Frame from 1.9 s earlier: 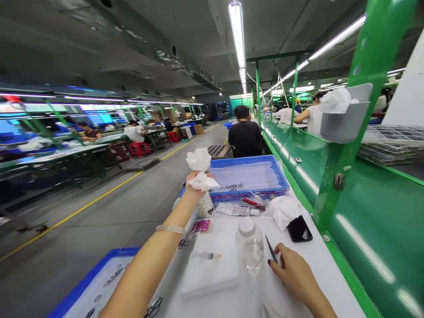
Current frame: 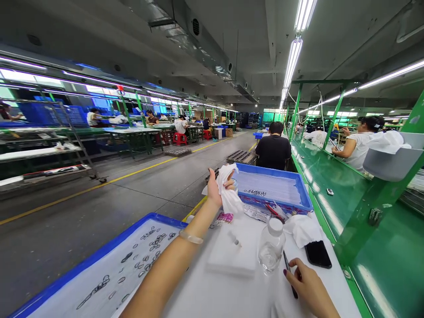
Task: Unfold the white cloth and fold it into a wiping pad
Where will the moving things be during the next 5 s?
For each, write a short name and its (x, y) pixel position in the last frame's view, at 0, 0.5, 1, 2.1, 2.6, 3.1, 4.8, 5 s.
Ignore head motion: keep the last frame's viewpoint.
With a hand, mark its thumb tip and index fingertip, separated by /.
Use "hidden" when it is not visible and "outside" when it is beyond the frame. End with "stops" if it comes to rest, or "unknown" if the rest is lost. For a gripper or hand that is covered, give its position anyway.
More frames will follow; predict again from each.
white wiping cloths: (229, 190) (219, 195) (208, 203) (211, 184) (212, 183) (231, 170) (226, 191) (229, 192)
black tweezers: (290, 274) (289, 275) (278, 274) stops
left hand: (216, 167)/(228, 165) (207, 169)/(221, 166) (181, 181)/(211, 169) (209, 179)/(211, 175) (205, 178)/(207, 178) unknown
right hand: (287, 270)/(289, 271) (286, 271)/(287, 273) (269, 223)/(274, 221) (221, 160)/(228, 167) (217, 162)/(225, 168) (239, 143)/(241, 146) (233, 155)/(242, 165) (230, 157)/(241, 167)

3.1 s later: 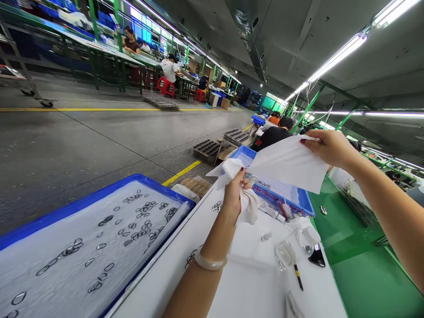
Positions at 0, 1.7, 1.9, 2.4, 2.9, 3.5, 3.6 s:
white wiping cloths: (278, 166) (269, 188) (275, 192) (276, 189) (278, 193) (288, 186) (288, 186)
right hand: (303, 142)/(303, 146) (293, 154)/(295, 166) (294, 156)/(296, 169) (300, 162)/(296, 172) (304, 163)/(302, 174) (319, 158)/(317, 164) (321, 157)/(319, 164)

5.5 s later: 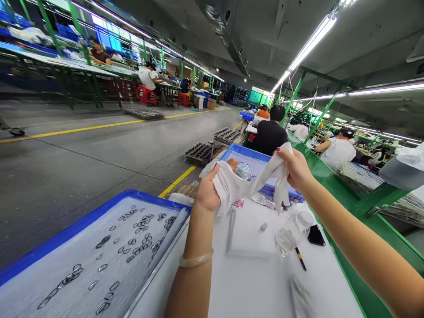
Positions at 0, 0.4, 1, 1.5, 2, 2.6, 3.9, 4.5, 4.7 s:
white wiping cloths: (246, 184) (232, 190) (238, 173) (259, 181) (258, 224) (263, 174) (258, 187) (250, 194) (257, 194)
left hand: (220, 163)/(232, 160) (218, 160)/(228, 163) (260, 175)/(249, 156) (265, 187)/(260, 188) unknown

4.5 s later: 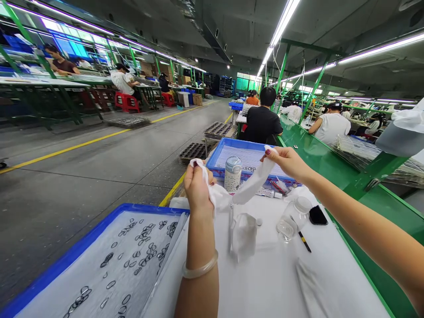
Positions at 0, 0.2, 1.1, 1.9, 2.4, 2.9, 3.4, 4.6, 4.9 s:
white wiping cloths: (240, 190) (247, 189) (248, 164) (258, 162) (261, 174) (262, 185) (267, 188) (235, 179) (203, 196)
left hand: (207, 159)/(205, 164) (227, 162)/(227, 164) unknown
right hand: (264, 150)/(262, 163) (256, 159)/(255, 169) (274, 128)/(274, 138) (268, 136)/(265, 146) (254, 156)/(252, 163) (253, 164)/(251, 170) (259, 162)/(256, 169) (227, 178)/(228, 174) (233, 193)/(239, 192)

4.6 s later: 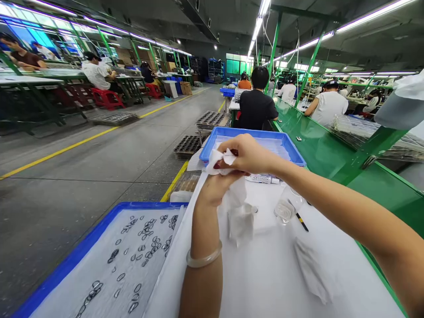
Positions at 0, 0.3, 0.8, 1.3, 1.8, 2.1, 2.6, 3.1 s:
white wiping cloths: (225, 168) (194, 187) (173, 168) (205, 171) (206, 164) (218, 177) (224, 180) (241, 158)
single white cloth: (241, 223) (241, 223) (221, 176) (234, 179) (231, 187) (240, 184) (223, 185) (241, 154)
left hand: (246, 169)/(237, 162) (181, 155)/(178, 166) (190, 152)/(196, 160) (221, 158)/(225, 166) (226, 151)/(227, 158) (210, 150)/(225, 155) (214, 148)/(240, 165) (251, 171)/(246, 166)
right hand: (215, 167)/(217, 163) (227, 182)/(233, 181) (234, 166)/(236, 168) (242, 156)/(247, 155) (234, 174)/(238, 172) (236, 167)/(237, 168) (221, 173)/(215, 166) (251, 144)/(248, 141)

